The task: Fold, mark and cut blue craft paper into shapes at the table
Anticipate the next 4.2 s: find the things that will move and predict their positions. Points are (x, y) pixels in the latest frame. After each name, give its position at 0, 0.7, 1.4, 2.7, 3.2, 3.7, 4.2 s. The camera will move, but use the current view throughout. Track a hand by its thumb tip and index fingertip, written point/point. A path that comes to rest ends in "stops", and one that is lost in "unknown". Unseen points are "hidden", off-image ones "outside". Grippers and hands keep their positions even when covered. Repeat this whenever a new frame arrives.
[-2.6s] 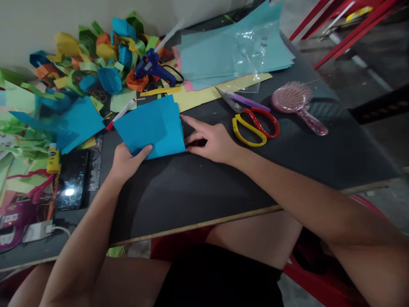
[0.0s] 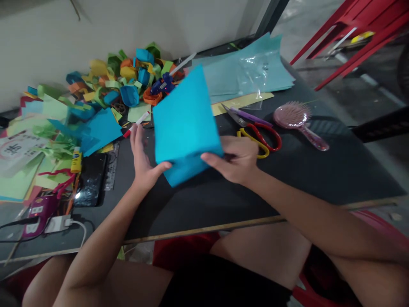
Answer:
blue craft paper sheet: (185, 128) (178, 157) (179, 147) (180, 152) (178, 153) (173, 154) (187, 150)
left hand: (172, 165)/(160, 132) (164, 156)/(166, 146) (148, 165)/(142, 138) (198, 144)/(200, 141) (198, 141)/(201, 144) (194, 145)/(196, 149) (188, 144)/(190, 137)
right hand: (201, 158)/(200, 160) (193, 149)/(185, 149) (205, 145)/(191, 142) (191, 152)/(187, 152) (191, 149)/(187, 152) (190, 155)/(185, 159) (192, 147)/(186, 150)

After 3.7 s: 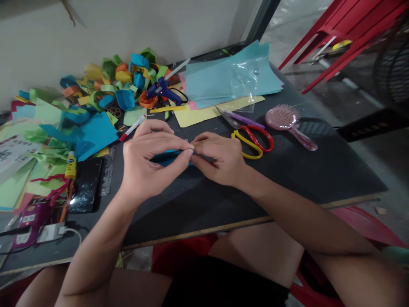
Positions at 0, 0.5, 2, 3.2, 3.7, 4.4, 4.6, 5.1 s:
blue craft paper sheet: (170, 157) (183, 153) (174, 152) (176, 192) (181, 192) (180, 182) (176, 177) (175, 184)
left hand: (191, 148)/(193, 152) (185, 147)/(186, 140) (158, 140)/(158, 140) (168, 159)/(171, 160) (171, 161)/(169, 164) (163, 154)/(161, 159) (152, 142)/(151, 158) (161, 151)/(164, 146)
right hand: (187, 158)/(182, 162) (189, 150)/(182, 153) (183, 139)/(185, 145) (177, 160)/(178, 162) (177, 160)/(179, 162) (180, 157)/(185, 160) (180, 149)/(184, 153) (175, 154)/(180, 158)

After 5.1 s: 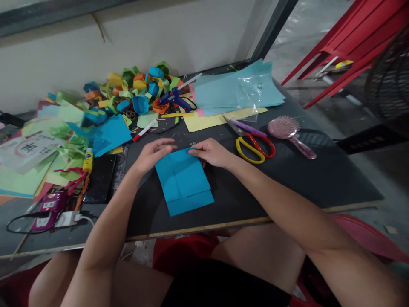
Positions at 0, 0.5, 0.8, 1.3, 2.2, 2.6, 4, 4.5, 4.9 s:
blue craft paper sheet: (183, 180) (180, 163) (186, 137) (180, 139) (181, 139) (179, 139) (174, 141) stops
left hand: (174, 149)/(175, 145) (164, 141)/(163, 136) (185, 167)/(187, 148) (183, 162)/(184, 157) (174, 148)/(168, 143) (184, 160)/(189, 151) (199, 175)/(166, 155) (200, 174)/(182, 151) (200, 174)/(181, 150)
right hand: (186, 153)/(189, 158) (185, 160)/(198, 165) (192, 137)/(201, 148) (193, 161)/(190, 159) (193, 146)/(194, 147) (194, 145)/(189, 133) (191, 164)/(191, 151) (188, 161)/(187, 145) (188, 163)/(187, 144)

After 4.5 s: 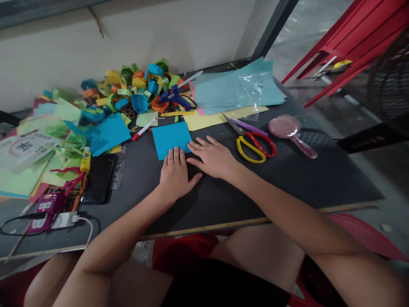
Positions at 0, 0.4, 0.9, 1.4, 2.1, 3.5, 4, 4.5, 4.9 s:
left hand: (200, 174)/(182, 150) (200, 174)/(181, 150) (200, 173)/(174, 150) (197, 171)/(175, 147) (196, 171)/(174, 147) (196, 171)/(180, 148) (196, 172)/(180, 149) (189, 162)/(179, 150) (175, 153)/(176, 151)
right hand: (188, 160)/(187, 144) (188, 162)/(187, 144) (188, 164)/(182, 146) (187, 163)/(184, 144) (189, 161)/(187, 143) (190, 164)/(182, 152) (191, 158)/(187, 143) (191, 159)/(185, 140) (192, 161)/(186, 148)

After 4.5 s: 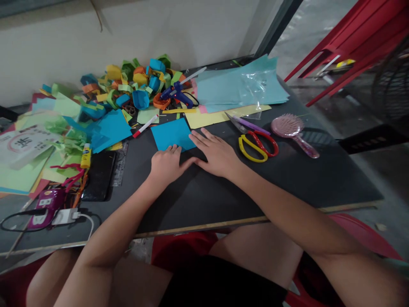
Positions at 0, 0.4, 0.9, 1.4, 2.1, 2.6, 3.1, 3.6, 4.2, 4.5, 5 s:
blue craft paper sheet: (173, 136) (174, 134) (173, 134) (172, 132) (180, 139) stops
left hand: (191, 159)/(180, 147) (176, 151)/(177, 149) (179, 154)/(177, 150) (178, 151)/(178, 143) (186, 154)/(186, 155) (187, 156)/(190, 155) (183, 152)/(184, 150) (178, 151)/(183, 147) (177, 151)/(184, 147) (179, 152)/(186, 147) (186, 155)/(191, 154)
right hand: (192, 157)/(186, 138) (193, 159)/(187, 146) (191, 156)/(183, 144) (189, 155)/(183, 148) (195, 150)/(191, 153) (201, 147)/(196, 150) (207, 138)/(204, 140) (203, 140)/(202, 140) (203, 139)/(204, 143) (197, 145)/(196, 140) (194, 149)/(192, 153)

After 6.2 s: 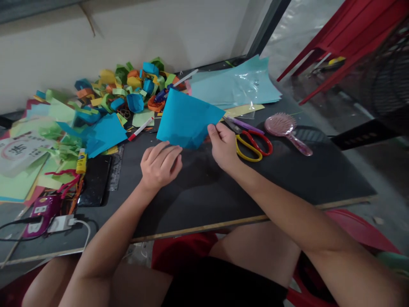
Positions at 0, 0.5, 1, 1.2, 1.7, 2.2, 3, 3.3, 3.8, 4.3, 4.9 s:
blue craft paper sheet: (186, 120) (174, 144) (176, 143) (179, 144) (182, 148) (181, 150) (181, 148) (172, 147) (182, 149) (183, 148) (186, 143)
left hand: (179, 158)/(184, 150) (178, 158)/(180, 153) (182, 159)/(184, 156) (183, 161)/(185, 160) (178, 160)/(179, 162) (180, 161)/(179, 168) (172, 158)/(173, 161) (180, 161)/(180, 155) (172, 144)/(170, 137) (166, 143)/(164, 137) (188, 172)/(190, 144)
right hand: (208, 126)/(210, 140) (193, 148)/(179, 144) (190, 153)/(186, 152) (193, 154)/(193, 157) (206, 144)/(207, 147) (199, 147)/(198, 150) (220, 128)/(220, 130) (189, 153)/(186, 150) (189, 141)/(190, 133) (199, 137)/(198, 140) (191, 142)/(190, 138)

